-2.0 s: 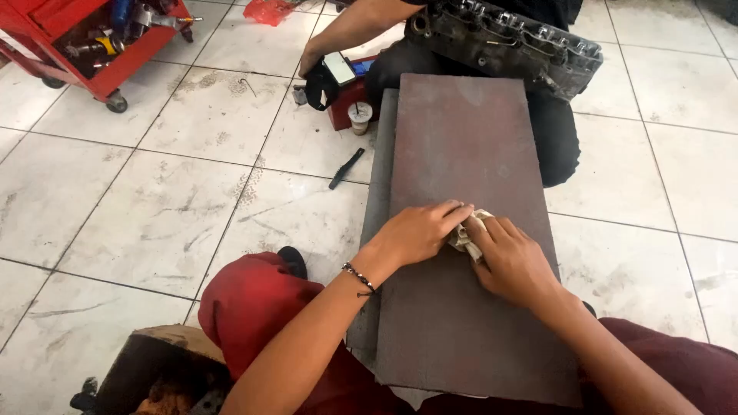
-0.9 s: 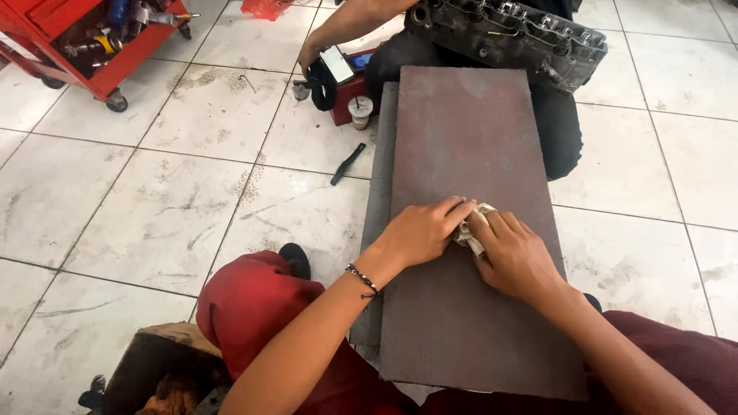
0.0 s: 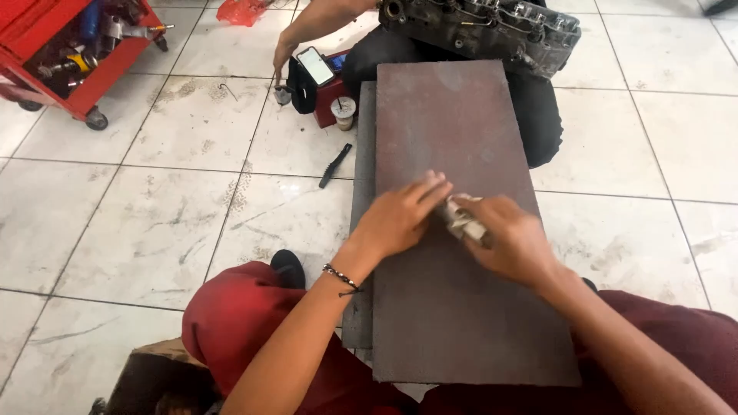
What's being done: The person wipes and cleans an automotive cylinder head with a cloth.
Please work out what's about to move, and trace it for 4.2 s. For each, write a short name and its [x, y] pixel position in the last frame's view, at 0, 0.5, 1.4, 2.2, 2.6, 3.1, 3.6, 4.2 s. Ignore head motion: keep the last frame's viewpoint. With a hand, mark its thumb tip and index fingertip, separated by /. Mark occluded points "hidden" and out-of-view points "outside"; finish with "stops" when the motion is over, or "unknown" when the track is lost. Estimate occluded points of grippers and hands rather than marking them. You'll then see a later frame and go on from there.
crumpled off-white cloth: [464, 221] [476, 225] [476, 225] [476, 226] [470, 226] [465, 221] [472, 246] [592, 202]
left hand: [423, 218]/[449, 183] [420, 210]/[416, 177] [420, 209]/[415, 176] [421, 210]/[416, 176] [444, 226]/[444, 185] [456, 211]/[457, 202] [467, 233]/[466, 209] [364, 158]/[370, 153]
right hand: [470, 237]/[460, 201] [462, 244]/[472, 215] [466, 243]/[469, 211] [466, 243]/[463, 212] [471, 233]/[463, 209] [501, 203]/[497, 191] [453, 265]/[464, 201] [550, 207]/[608, 156]

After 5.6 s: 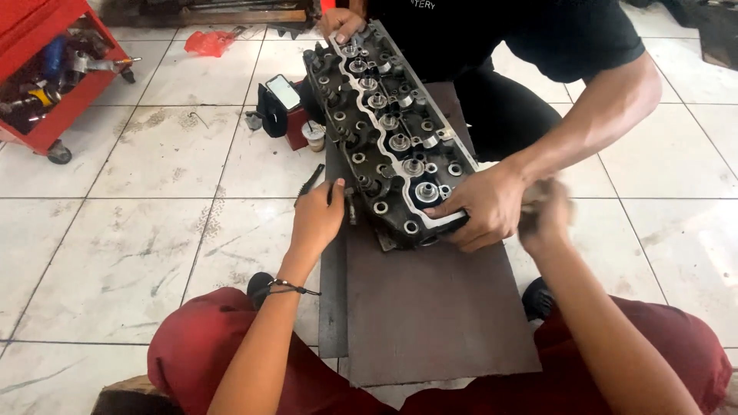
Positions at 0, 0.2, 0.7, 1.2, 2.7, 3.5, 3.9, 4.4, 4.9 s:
crumpled off-white cloth: [537, 204] [525, 171] [496, 168] [505, 201] [496, 288] [485, 279] [507, 269] [465, 246] [491, 251]
left hand: [342, 180]/[337, 196] [341, 182]/[337, 198] [336, 179]/[338, 213] [341, 185]/[337, 208] [470, 285]/[468, 243] [455, 279]/[463, 249] [490, 303]/[479, 255] [448, 268]/[432, 235] [498, 341]/[505, 272]
right hand: [559, 176]/[535, 181] [526, 168]/[509, 167] [518, 152]/[490, 158] [533, 185]/[506, 174] [502, 263]/[502, 214] [488, 284]/[493, 231] [506, 273]/[520, 238] [502, 267]/[616, 200] [509, 290]/[545, 233]

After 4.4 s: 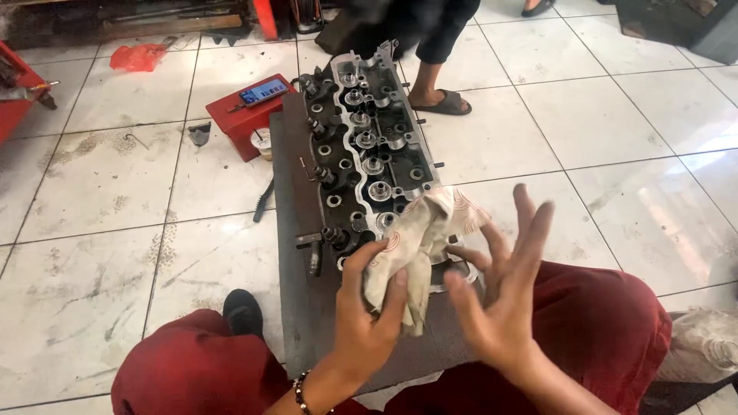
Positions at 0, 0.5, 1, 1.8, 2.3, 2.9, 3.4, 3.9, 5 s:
crumpled off-white cloth: [415, 251] [439, 254] [541, 199] [428, 234] [410, 253] stops
small dark metal part: hidden hidden hidden hidden hidden hidden hidden [301, 176] [283, 174]
left hand: [401, 276]/[384, 245] [454, 338]/[451, 274] [405, 301]/[387, 265] [393, 297]/[391, 273] [322, 177]/[314, 156] [296, 171]/[286, 144] [307, 169]/[308, 164] [316, 170]/[315, 164] [282, 162]/[277, 152]
right hand: [446, 272]/[536, 197] [459, 288]/[484, 230] [550, 210]/[610, 186] [413, 271]/[417, 248] [389, 261]/[392, 196] [396, 256]/[393, 213] stops

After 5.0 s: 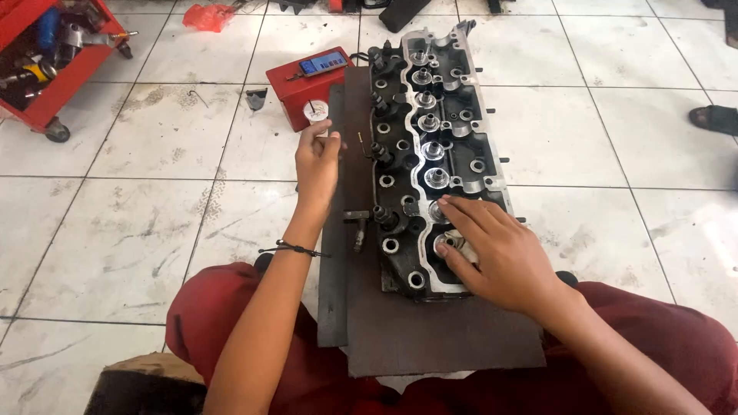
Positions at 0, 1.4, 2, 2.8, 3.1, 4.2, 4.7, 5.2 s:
crumpled off-white cloth: [458, 243] [499, 246] [473, 253] [483, 261] [473, 247] [476, 245] [475, 240] [473, 240]
small dark metal part: [336, 145] [321, 155] [321, 154] hidden hidden hidden hidden hidden
left hand: [336, 134]/[332, 122] [315, 145]/[305, 127] [311, 146]/[304, 129] [307, 143]/[306, 131] [315, 150]/[313, 139] [342, 168]/[353, 183] [340, 164]/[342, 180] [330, 164]/[338, 172]
right hand: [441, 247]/[443, 201] [539, 210]/[512, 179] [460, 270]/[469, 224] [486, 222]/[481, 192] [463, 238]/[474, 203] [477, 237]/[477, 215] stops

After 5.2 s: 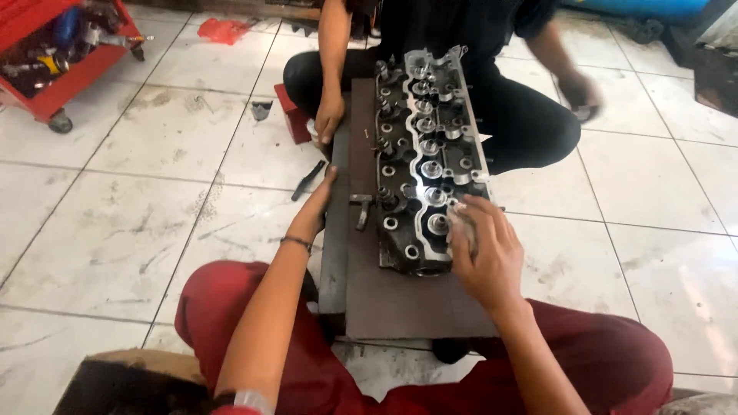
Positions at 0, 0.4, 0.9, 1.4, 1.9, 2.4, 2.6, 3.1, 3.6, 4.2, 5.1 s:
crumpled off-white cloth: [461, 231] [456, 226] [447, 229] [446, 238] [446, 235] [452, 232] [452, 230] [453, 229] [452, 227] [455, 231] [459, 230]
low gray workbench: [338, 207] [347, 193] [345, 192] [350, 176] stops
left hand: [333, 167]/[339, 178] [325, 208]/[319, 209] [326, 215]/[332, 221] [337, 196]/[328, 224] [327, 183]/[325, 163] [350, 208]/[338, 170] [350, 202]/[342, 166] [349, 208]/[348, 192] [351, 212]/[348, 190] [348, 213]/[349, 185] [340, 215]/[347, 184]
right hand: [463, 224]/[467, 210] [452, 223]/[457, 231] [455, 245]/[448, 238] [457, 242]/[444, 212] [463, 237]/[447, 224] [443, 226]/[446, 218] [444, 224]/[448, 219] [446, 225]/[450, 218] [446, 226]/[449, 217] [449, 226]/[452, 221] [451, 228]/[457, 221]

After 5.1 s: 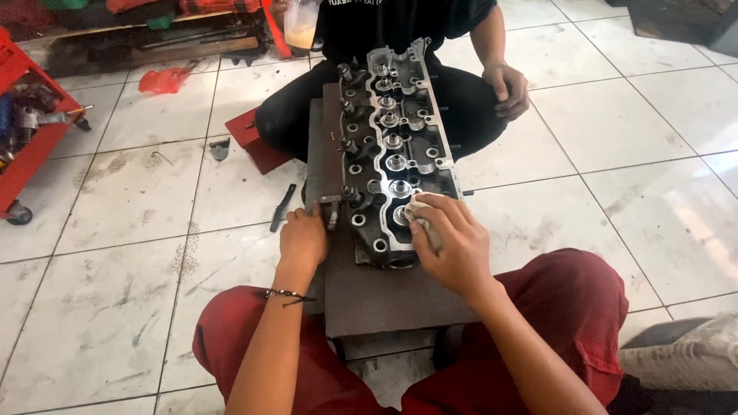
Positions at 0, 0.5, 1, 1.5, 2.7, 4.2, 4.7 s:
right hand: [415, 223]/[418, 215] [415, 223]/[417, 214] [415, 224]/[417, 214] [413, 225]/[414, 216] [435, 244]/[411, 206] [410, 243]/[415, 203] [411, 243]/[415, 205]

